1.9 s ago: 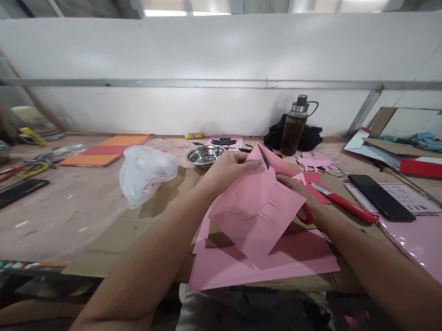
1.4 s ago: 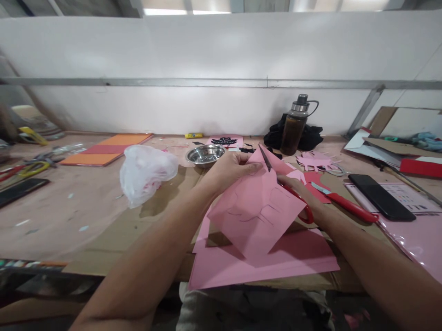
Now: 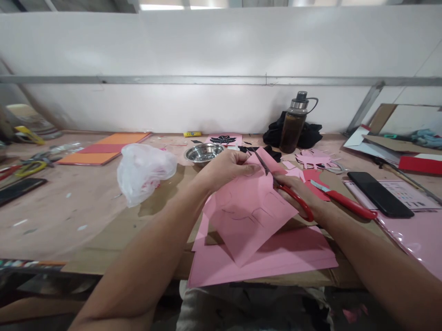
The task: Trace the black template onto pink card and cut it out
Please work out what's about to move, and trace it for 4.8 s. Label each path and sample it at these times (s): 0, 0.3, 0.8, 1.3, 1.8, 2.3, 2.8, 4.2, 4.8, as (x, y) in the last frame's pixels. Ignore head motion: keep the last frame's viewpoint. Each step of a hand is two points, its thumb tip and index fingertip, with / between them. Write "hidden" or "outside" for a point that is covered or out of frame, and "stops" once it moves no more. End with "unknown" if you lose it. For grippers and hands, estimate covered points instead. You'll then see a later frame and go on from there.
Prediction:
pink card with traced outline: (249, 208) (249, 207) (249, 205) (251, 203) (257, 215) (262, 195) (258, 184) (253, 192) (291, 159)
red-handled scissors: (283, 187) (282, 186) (282, 185) (282, 183) (290, 175) (302, 164) (309, 166) (295, 169) (324, 161)
left hand: (261, 169)/(242, 173) (261, 170)/(240, 172) (264, 170)/(243, 174) (262, 171)/(243, 178) (274, 185)/(260, 188) (250, 189)/(247, 175) (245, 174)/(233, 167) (260, 169)/(269, 155) (279, 179)/(278, 210)
right hand: (272, 191)/(274, 196) (270, 190)/(277, 195) (271, 190)/(278, 196) (271, 188)/(277, 194) (275, 178)/(271, 171) (288, 171)/(284, 160) (296, 158)/(288, 164) (284, 177)/(282, 165) (307, 156)/(312, 148)

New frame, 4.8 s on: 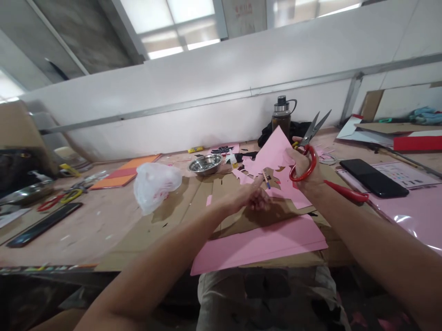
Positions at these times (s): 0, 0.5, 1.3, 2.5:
pink card with traced outline: (274, 154) (268, 165) (248, 170) (210, 141)
red-handled scissors: (304, 151) (296, 155) (282, 163) (272, 171)
left hand: (263, 173)/(268, 202) (250, 160)/(257, 169) (252, 167)/(249, 167) (217, 146)/(215, 152)

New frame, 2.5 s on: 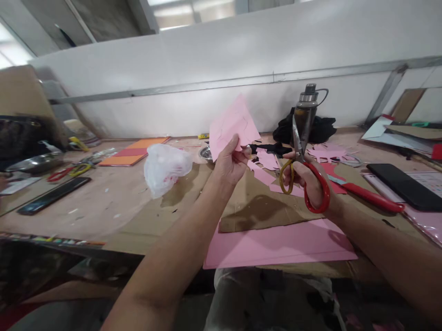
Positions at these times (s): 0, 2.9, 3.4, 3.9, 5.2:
pink card with traced outline: (233, 128) (251, 145) (252, 137) hidden (256, 128)
red-handled scissors: (301, 168) (290, 173) (288, 175) stops
left hand: (239, 135)/(236, 141) (270, 145)/(272, 152) (270, 144)/(266, 146) unknown
right hand: (293, 167)/(284, 162) (281, 166)/(279, 176) (278, 171)/(278, 177) stops

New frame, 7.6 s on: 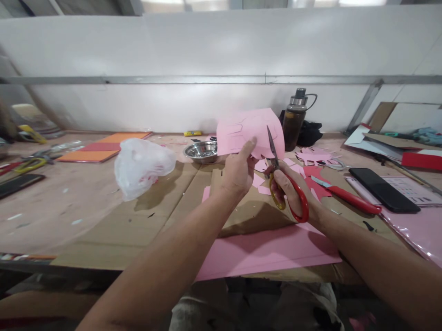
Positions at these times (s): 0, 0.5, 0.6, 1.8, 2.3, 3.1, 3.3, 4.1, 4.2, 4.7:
pink card with traced outline: (249, 132) (254, 136) (254, 135) (256, 136) (256, 119) (255, 123) (255, 127) (255, 123) stops
red-handled scissors: (280, 177) (283, 176) (283, 176) (284, 174) (287, 172) stops
left hand: (258, 136)/(251, 140) (255, 139)/(254, 138) (255, 139)/(254, 138) (245, 138)/(244, 132) (253, 141)/(250, 132) (247, 136)/(249, 130) (247, 136)/(247, 130) (247, 136)/(250, 131) (245, 136)/(249, 131) (251, 140)/(251, 132)
right hand: (272, 171)/(267, 178) (277, 169)/(269, 175) (278, 169)/(269, 175) (272, 172)/(268, 164) (282, 164)/(271, 168) (282, 163)/(274, 170) (281, 163)/(272, 171) (282, 164)/(276, 173) (282, 165)/(276, 174) (287, 163)/(286, 181)

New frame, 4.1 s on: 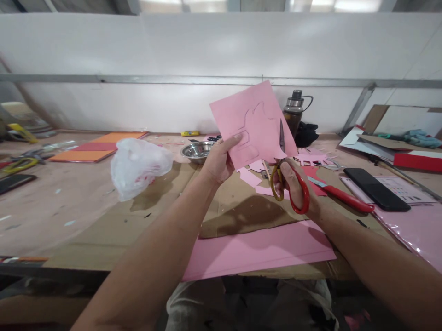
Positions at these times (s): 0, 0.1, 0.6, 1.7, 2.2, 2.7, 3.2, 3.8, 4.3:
pink card with traced outline: (252, 124) (252, 127) (253, 125) (258, 132) (254, 125) (256, 130) (256, 134) (255, 132) (256, 136)
red-handled scissors: (285, 171) (284, 171) (286, 171) (292, 170) (289, 170) (291, 169) stops
left hand: (244, 137)/(247, 131) (243, 136)/(246, 131) (248, 140)/(248, 132) (257, 147)/(255, 135) (251, 143)/(249, 132) (251, 143)/(251, 136) (257, 150)/(255, 143) (259, 152)/(256, 145) (262, 155)/(259, 143)
right hand: (278, 164)/(273, 173) (278, 164)/(273, 174) (283, 163)/(282, 180) (292, 159)/(285, 179) (289, 161)/(283, 177) (292, 158)/(285, 177) (295, 156)/(283, 175) stops

